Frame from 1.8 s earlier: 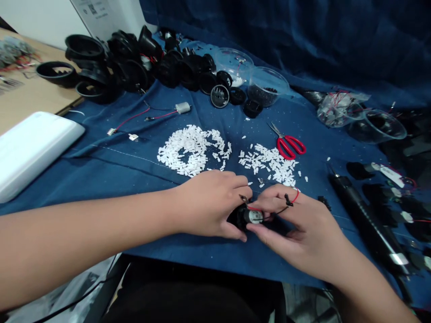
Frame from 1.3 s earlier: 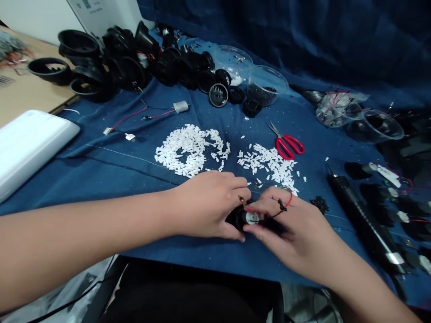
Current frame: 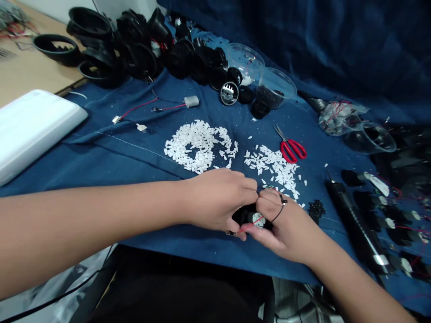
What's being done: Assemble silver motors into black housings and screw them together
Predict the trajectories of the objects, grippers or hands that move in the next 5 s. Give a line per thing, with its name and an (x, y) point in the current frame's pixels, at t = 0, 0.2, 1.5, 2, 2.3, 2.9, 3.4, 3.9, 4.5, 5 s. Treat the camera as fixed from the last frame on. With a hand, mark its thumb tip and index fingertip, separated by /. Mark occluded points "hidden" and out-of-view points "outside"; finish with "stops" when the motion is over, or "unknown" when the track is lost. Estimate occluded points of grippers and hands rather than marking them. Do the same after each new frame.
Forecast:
black round housing: (244, 216) (245, 215) (246, 219) (246, 220) (246, 219) (245, 219) (241, 214) (277, 210) hidden hidden
silver motor with wires: (257, 220) (257, 219) (257, 220) (257, 219) (256, 219) (257, 220) (255, 217) (295, 204) hidden hidden
left hand: (245, 240)/(247, 212) (244, 238)/(246, 211) (242, 240)/(248, 211) (243, 240)/(248, 210) (243, 240)/(248, 209) (245, 240)/(248, 210) (242, 238)/(251, 209) (278, 244)/(308, 170) unknown
right hand: (246, 228)/(257, 221) (244, 232)/(261, 220) (262, 215)/(263, 219) (261, 223)/(266, 218) (262, 220)/(265, 219) (251, 233)/(256, 214) (252, 232)/(253, 221) (297, 212)/(284, 200) unknown

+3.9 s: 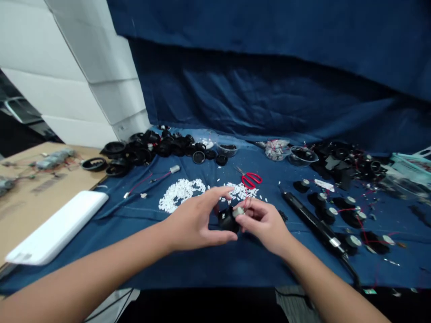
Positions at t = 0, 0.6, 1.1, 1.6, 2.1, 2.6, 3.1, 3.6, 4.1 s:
black round housing: (228, 219) (281, 214) (295, 234) (265, 203) (275, 249) (277, 246) stops
black electric screwdriver: (312, 221) (312, 221) (312, 221) (312, 221) (312, 221) (322, 222) (415, 289) (404, 281) (410, 302)
left hand: (234, 241)/(235, 192) (300, 252)/(322, 170) (304, 279)/(337, 210) (263, 222)/(290, 197) (268, 259)/(291, 245) (310, 217)/(319, 213) (373, 260)/(397, 268) (281, 211)/(278, 208) (280, 211)/(276, 212)
right hand: (235, 216)/(235, 213) (288, 237)/(265, 222) (286, 246)/(279, 209) (316, 255)/(312, 244) (325, 268)/(321, 256) (345, 259)/(331, 247) (392, 267)/(390, 259) (387, 260)/(391, 260) (411, 291)/(403, 281)

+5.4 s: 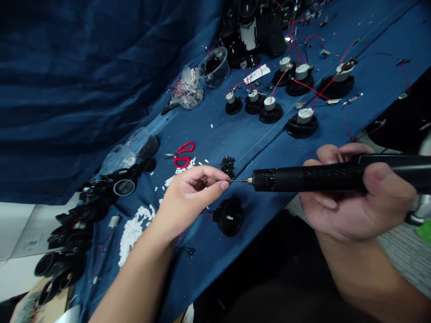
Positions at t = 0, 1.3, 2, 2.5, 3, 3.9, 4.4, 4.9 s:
black round housing: (230, 217) (231, 218) (231, 219) (233, 218) (222, 207) (225, 205) stops
black electric screwdriver: (340, 177) (297, 211) (309, 231) (299, 217) (333, 177) (337, 178) (316, 191) (312, 191)
small black screw: (230, 180) (227, 217) hidden hidden hidden hidden hidden hidden
small black screw: hidden hidden hidden hidden hidden (209, 195) (217, 212) (217, 211)
left hand: (230, 184)/(227, 180) (241, 242)/(238, 198) (242, 240)/(237, 199) (235, 229)/(233, 198) (231, 228)/(219, 184) (206, 196)/(208, 194) (212, 220)/(209, 220) (213, 215)/(207, 208)
right hand: (368, 167)/(347, 157) (328, 230)/(320, 196) (380, 249)/(390, 230) (360, 239)/(335, 207) (383, 172)/(350, 158) (391, 163)/(346, 157) (355, 180)/(322, 172) (345, 180)/(320, 174)

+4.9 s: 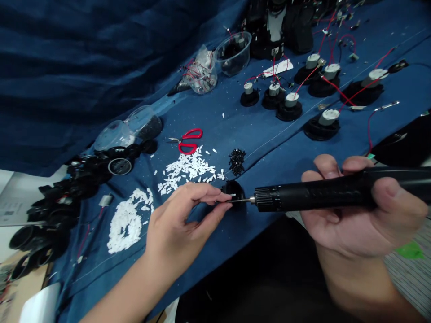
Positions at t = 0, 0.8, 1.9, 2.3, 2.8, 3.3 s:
black round housing: (233, 196) (233, 196) (235, 201) (233, 200) (227, 200) (127, 214)
black electric screwdriver: (342, 191) (337, 194) (324, 200) (341, 201) (353, 175) (236, 145)
left hand: (221, 206)/(218, 197) (233, 215)/(230, 187) (237, 212)/(239, 184) (237, 212)/(238, 182) (233, 209)/(230, 176) (159, 239)/(132, 224)
right hand: (386, 182)/(351, 174) (388, 179)/(354, 173) (352, 197)/(343, 193) (349, 201)/(335, 192) (401, 152)/(358, 149) (275, 126)/(255, 140)

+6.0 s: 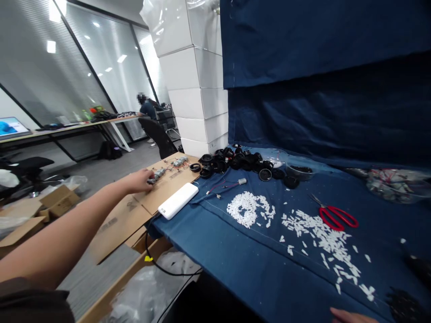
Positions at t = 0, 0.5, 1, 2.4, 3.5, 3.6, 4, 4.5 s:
silver motor with wires: (152, 180) (115, 183) hidden (329, 223) (320, 227) (313, 230) (294, 246) (289, 249)
left hand: (161, 183)/(159, 177) (122, 187)/(116, 183) unknown

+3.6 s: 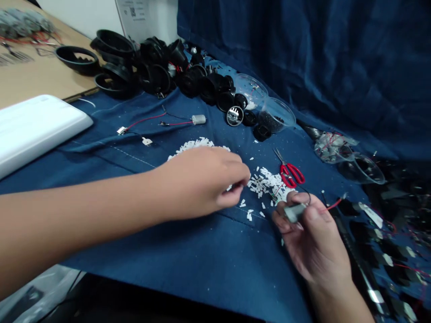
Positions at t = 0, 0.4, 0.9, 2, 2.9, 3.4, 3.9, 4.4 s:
silver motor with wires: (295, 213) (260, 227) (252, 228) (250, 228) (260, 228) (255, 232) (250, 234) (250, 236)
left hand: (236, 189)/(234, 190) (236, 229)/(233, 231) (237, 231)/(229, 232) (236, 232)/(228, 230) (240, 226)/(236, 228) (239, 231)/(231, 232) (237, 235)/(227, 234) (238, 237)/(227, 234)
right hand: (305, 209)/(293, 201) (252, 232)/(257, 220) (243, 237)/(250, 223) (237, 236)/(242, 224) (250, 236)/(254, 222) (245, 238)/(250, 224) (237, 242)/(243, 232) (237, 241)/(242, 236)

